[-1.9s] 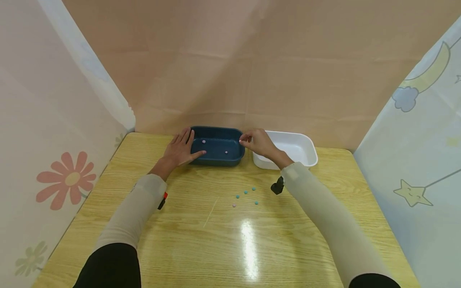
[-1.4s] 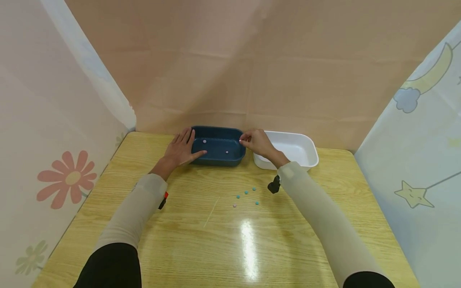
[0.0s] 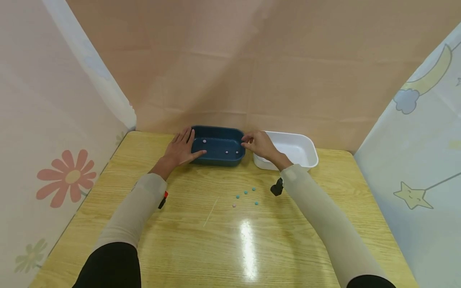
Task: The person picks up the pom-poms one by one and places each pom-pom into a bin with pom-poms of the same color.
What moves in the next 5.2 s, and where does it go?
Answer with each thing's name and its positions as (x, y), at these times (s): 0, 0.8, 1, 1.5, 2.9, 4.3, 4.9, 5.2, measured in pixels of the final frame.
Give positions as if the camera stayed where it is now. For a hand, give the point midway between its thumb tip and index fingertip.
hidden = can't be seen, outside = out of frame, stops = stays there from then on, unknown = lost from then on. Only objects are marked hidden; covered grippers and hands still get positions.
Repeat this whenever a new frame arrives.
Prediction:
right hand: (245, 143) (245, 148) (245, 149) (243, 154) (241, 171) (240, 195) (239, 203) (237, 205)

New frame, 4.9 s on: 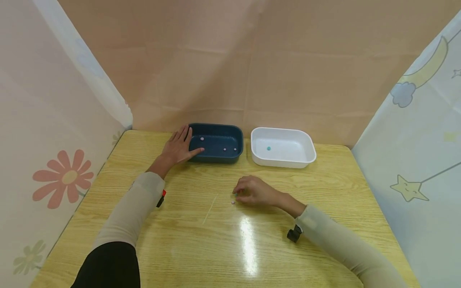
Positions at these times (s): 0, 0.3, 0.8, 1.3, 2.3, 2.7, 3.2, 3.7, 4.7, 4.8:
pink pom-pom: (233, 202) (233, 202) (232, 202) (233, 202) (232, 202) (232, 199) (233, 193) (234, 183) (234, 160) (235, 157)
right hand: (238, 200) (236, 203) (235, 205) (235, 206) (235, 206) (235, 203) (236, 195) (238, 185) (237, 161) (237, 159)

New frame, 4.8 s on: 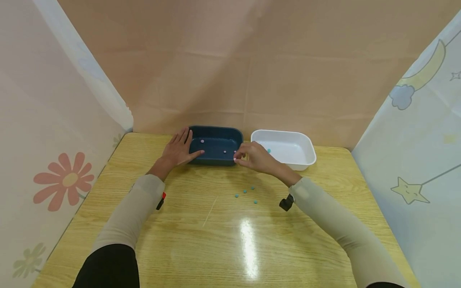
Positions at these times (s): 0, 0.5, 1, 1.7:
pink pom-pom: (235, 159) (235, 149) (235, 144) (235, 140)
right hand: (238, 161) (237, 152) (237, 145) (238, 140)

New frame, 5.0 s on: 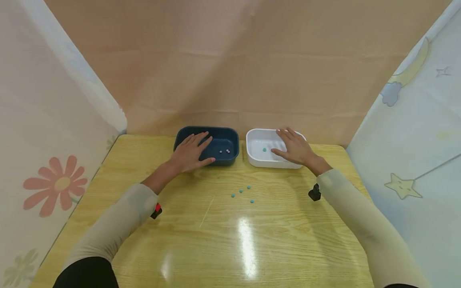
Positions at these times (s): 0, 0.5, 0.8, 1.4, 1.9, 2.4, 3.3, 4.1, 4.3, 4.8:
turquoise pom-pom: (233, 195) (233, 195) (233, 195) (233, 195) (233, 195) (233, 195) (233, 195) (235, 191) (236, 189) (239, 179)
left hand: (215, 149) (223, 157) (226, 166) (232, 183) (234, 192) (235, 196) (236, 198) (237, 194) (238, 191) (241, 182)
right hand: (279, 141) (286, 142) stops

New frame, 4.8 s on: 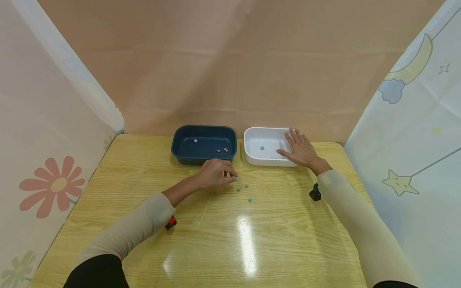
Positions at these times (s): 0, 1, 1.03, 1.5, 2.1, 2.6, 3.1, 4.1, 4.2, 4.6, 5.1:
turquoise pom-pom: (237, 178) (240, 156) (240, 155) (245, 147) (247, 142) (250, 140) (252, 140) (270, 152) stops
left hand: (239, 181) (243, 157) (244, 157) (247, 148) (250, 142) (254, 140) (255, 140) (253, 139) (253, 140) (250, 142) (252, 145)

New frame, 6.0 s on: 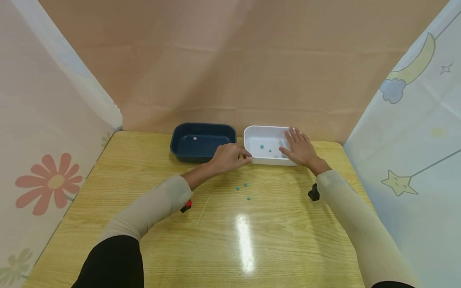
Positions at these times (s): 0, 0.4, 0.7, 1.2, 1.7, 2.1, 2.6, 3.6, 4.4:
turquoise pom-pom: (238, 189) (238, 189) (238, 189) (238, 189) (238, 189) (237, 188) (238, 189) (240, 188) (244, 179)
left hand: (254, 161) (252, 167) (247, 173) (244, 183) (242, 188) (241, 191) (242, 191) (243, 191) (248, 181)

